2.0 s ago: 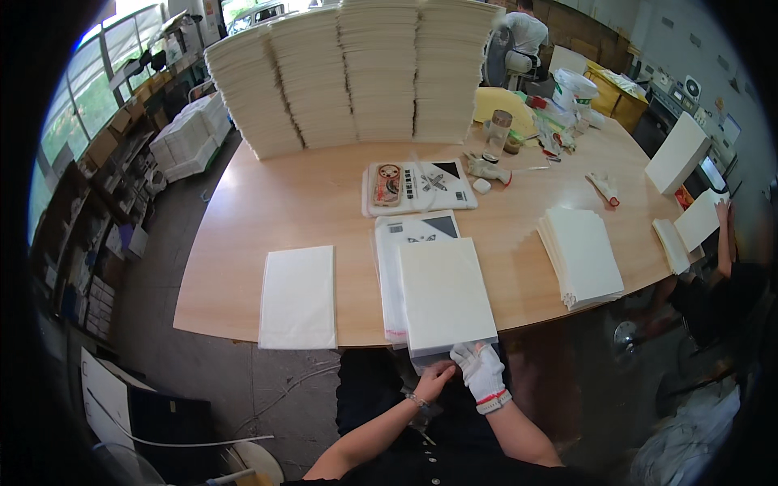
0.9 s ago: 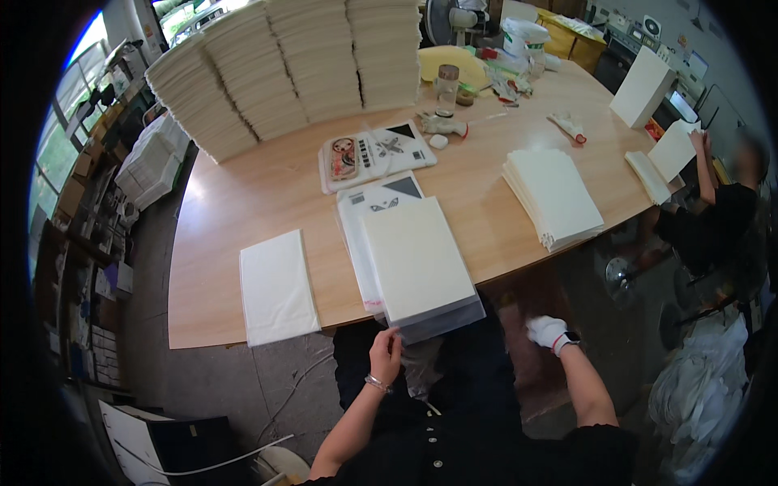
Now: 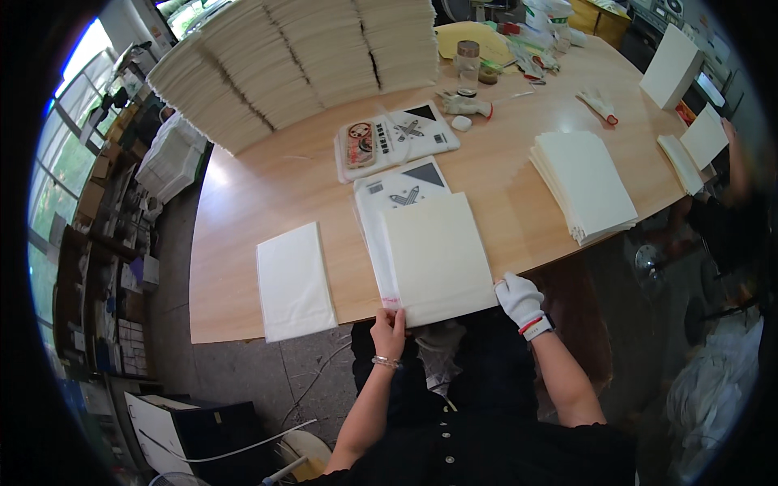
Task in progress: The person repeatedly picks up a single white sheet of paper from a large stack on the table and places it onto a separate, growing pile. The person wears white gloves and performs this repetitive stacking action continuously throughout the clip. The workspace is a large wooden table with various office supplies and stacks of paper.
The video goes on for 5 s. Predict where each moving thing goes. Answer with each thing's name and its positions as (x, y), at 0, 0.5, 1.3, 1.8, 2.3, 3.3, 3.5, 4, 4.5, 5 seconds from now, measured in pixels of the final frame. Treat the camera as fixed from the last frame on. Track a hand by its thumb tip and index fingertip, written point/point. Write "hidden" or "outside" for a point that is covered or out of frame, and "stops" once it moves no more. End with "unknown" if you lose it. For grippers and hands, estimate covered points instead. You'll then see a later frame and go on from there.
white paper in clear plastic sleeve: (439, 259) (397, 267) (303, 276) (297, 281) stops
white paper sheets: hidden hidden (590, 178) (594, 176) (506, 319) (472, 321) (462, 303) (438, 249) (440, 249) (439, 258)
clear printed plastic sleeve: hidden (422, 226) (422, 226) (422, 226) (416, 222) (417, 224) (449, 250) (440, 258) stops
left hand: (402, 310)/(396, 314) (353, 316)/(348, 308) (277, 310)/(259, 296) (411, 280)/(412, 267) (405, 263)/(407, 256) (458, 301)/(461, 296) (469, 324)/(471, 321) (425, 324)/(436, 321) (412, 327)/(424, 328) (416, 321)/(407, 322)
right hand: (496, 281)/(503, 289) (450, 304)/(451, 305) (547, 262)/(543, 261) (621, 210)/(616, 214) (571, 322)/(560, 305) (512, 362)/(506, 361) (487, 356)/(478, 348) (444, 328)/(446, 323) (580, 297)/(581, 302) (498, 290)/(501, 293)

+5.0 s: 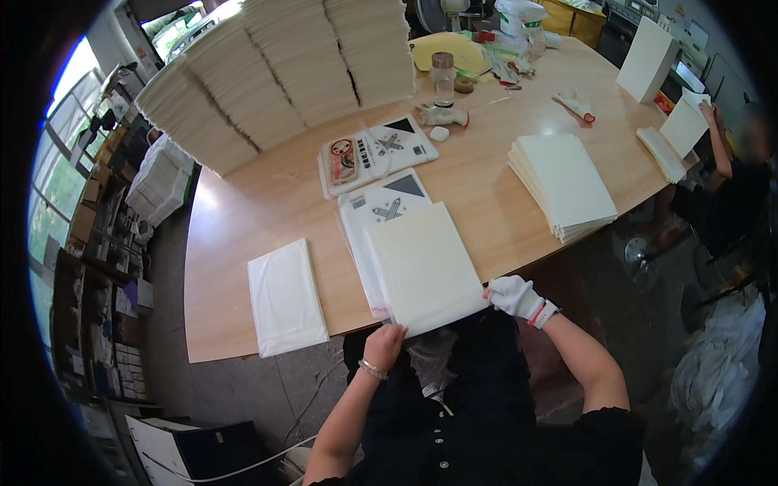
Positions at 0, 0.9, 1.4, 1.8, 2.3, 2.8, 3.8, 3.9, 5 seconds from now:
white paper sheets: (424, 267) (285, 294) (292, 294) (286, 300) stops
clear printed plastic sleeve: (424, 267) (285, 293) (292, 294) (286, 300) stops
white paper sheets: hidden (568, 179) (568, 179) (567, 176) (554, 218) (474, 307) (461, 313) (458, 312) (431, 263)
clear printed plastic sleeve: hidden (403, 241) (403, 241) (403, 241) (406, 235) (403, 230) (414, 233) (422, 240) (434, 271)
left hand: (407, 330)/(398, 332) (267, 340)/(261, 326) (271, 324)/(253, 311) (389, 297)/(389, 274) (404, 284)/(403, 279) (385, 272)/(381, 268) (459, 321)/(455, 311) (460, 326)/(457, 316) (401, 343)/(402, 334)
right hand: (484, 294)/(488, 297) (322, 322)/(331, 321) (562, 248)/(560, 246) (594, 218)/(587, 220) (595, 257)/(587, 246) (529, 333)/(524, 332) (501, 355)/(493, 357) (496, 352)/(487, 353) (560, 317)/(564, 313)

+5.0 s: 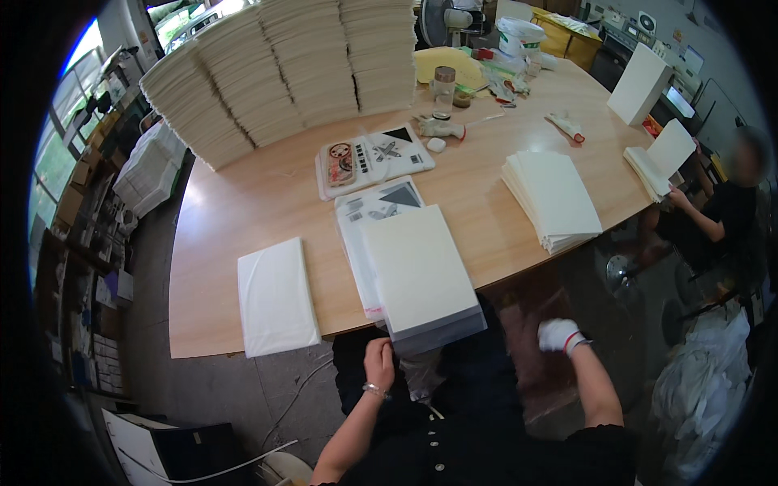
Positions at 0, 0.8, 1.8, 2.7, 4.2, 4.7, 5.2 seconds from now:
white paper sheets: (419, 269) (410, 274) (274, 299) stops
clear printed plastic sleeve: (422, 277) (410, 274) (274, 299) stops
white paper sheets: (557, 194) (557, 194) (557, 194) (565, 191) (455, 324) (456, 322) (396, 226)
clear printed plastic sleeve: hidden hidden (391, 247) (393, 242) (393, 241) (402, 237) (352, 184)
left hand: (387, 346)/(388, 338) (374, 324)/(379, 328) (299, 319)/(291, 302) (389, 283)/(389, 282) (397, 316)/(406, 313) (458, 323)/(455, 316) (416, 323)/(416, 315)
right hand: (542, 325)/(546, 322) (463, 300)/(467, 310) (392, 346)/(388, 352) (594, 225)/(593, 219) (512, 357)/(508, 349) (513, 357)/(510, 348) (479, 287)/(478, 282)

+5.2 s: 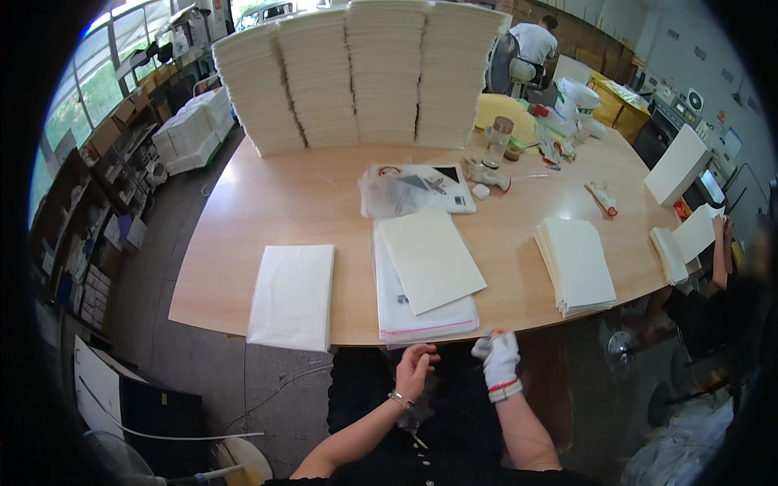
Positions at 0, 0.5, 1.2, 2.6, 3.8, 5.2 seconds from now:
white paper sheets: (432, 259) (431, 254) (448, 256) (465, 335) (429, 303) (336, 296)
clear printed plastic sleeve: (401, 202) (401, 202) (401, 202) (422, 266) (428, 310) (337, 297)
left hand: (426, 355)/(428, 347) (412, 307)/(409, 303) (416, 282)/(419, 278) (431, 344)/(428, 334) (392, 366)/(402, 373) (286, 339)/(279, 326)
right hand: (494, 335)/(494, 330) (472, 274)/(469, 279) (483, 284)/(482, 276) (500, 382)/(501, 379) (444, 365)/(446, 370) (387, 343)/(387, 348)

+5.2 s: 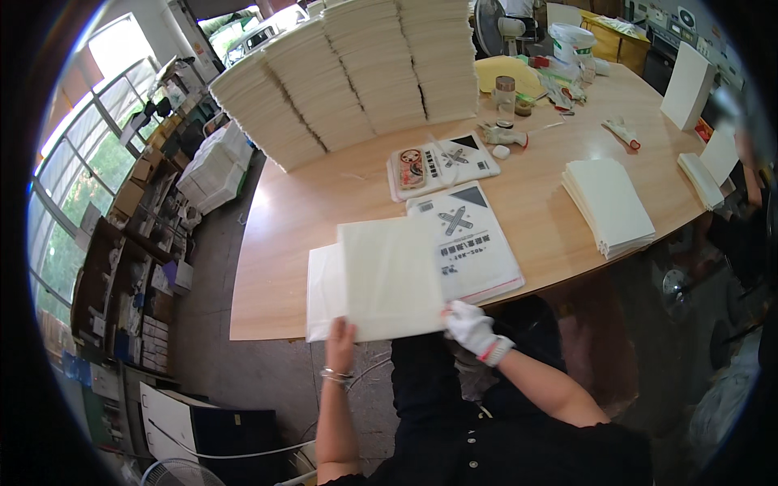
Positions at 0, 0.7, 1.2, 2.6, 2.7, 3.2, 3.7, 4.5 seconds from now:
white paper sheets: (390, 277) (352, 285) stops
clear printed plastic sleeve: (390, 277) (352, 285) stops
white paper sheets: (613, 202) (613, 202) (621, 197) (517, 308) (517, 308) (512, 318) (488, 263) (490, 266)
clear printed plastic sleeve: (468, 243) (468, 243) (468, 243) (467, 234) (468, 235) (482, 247) (493, 273) (491, 275)
left hand: (350, 326)/(341, 316) (367, 289)/(365, 277) (460, 284)/(459, 282) (482, 288)/(456, 274) (483, 288)/(468, 280) (515, 338)/(517, 334) (475, 338)/(481, 332) (452, 339)/(452, 324)
right hand: (444, 313)/(445, 318) (609, 262)/(605, 263) (645, 230)/(640, 232) (556, 349)/(547, 354) (555, 348)/(547, 352) (539, 366)/(533, 363) (501, 340)/(500, 340) (564, 327)/(563, 314)

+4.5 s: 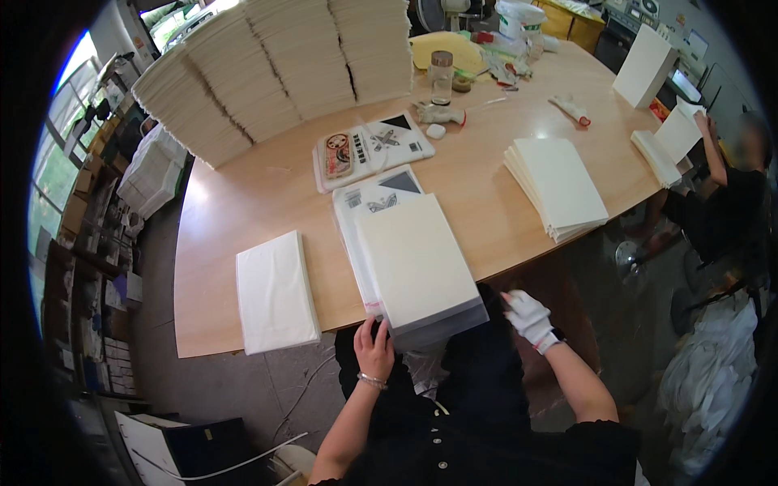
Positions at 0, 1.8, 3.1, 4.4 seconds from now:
white paper sheets: (417, 260) (271, 296) stops
clear printed plastic sleeve: (419, 269) (271, 296) stops
white paper sheets: (560, 182) (560, 182) (501, 306) (467, 316)
left hand: (388, 339)/(385, 324) (290, 321)/(282, 307) (410, 281)/(408, 278) (442, 306)/(435, 296)
right hand: (507, 313)/(505, 300) (473, 267)/(471, 273) (561, 326)/(553, 311) (509, 357)/(505, 358)

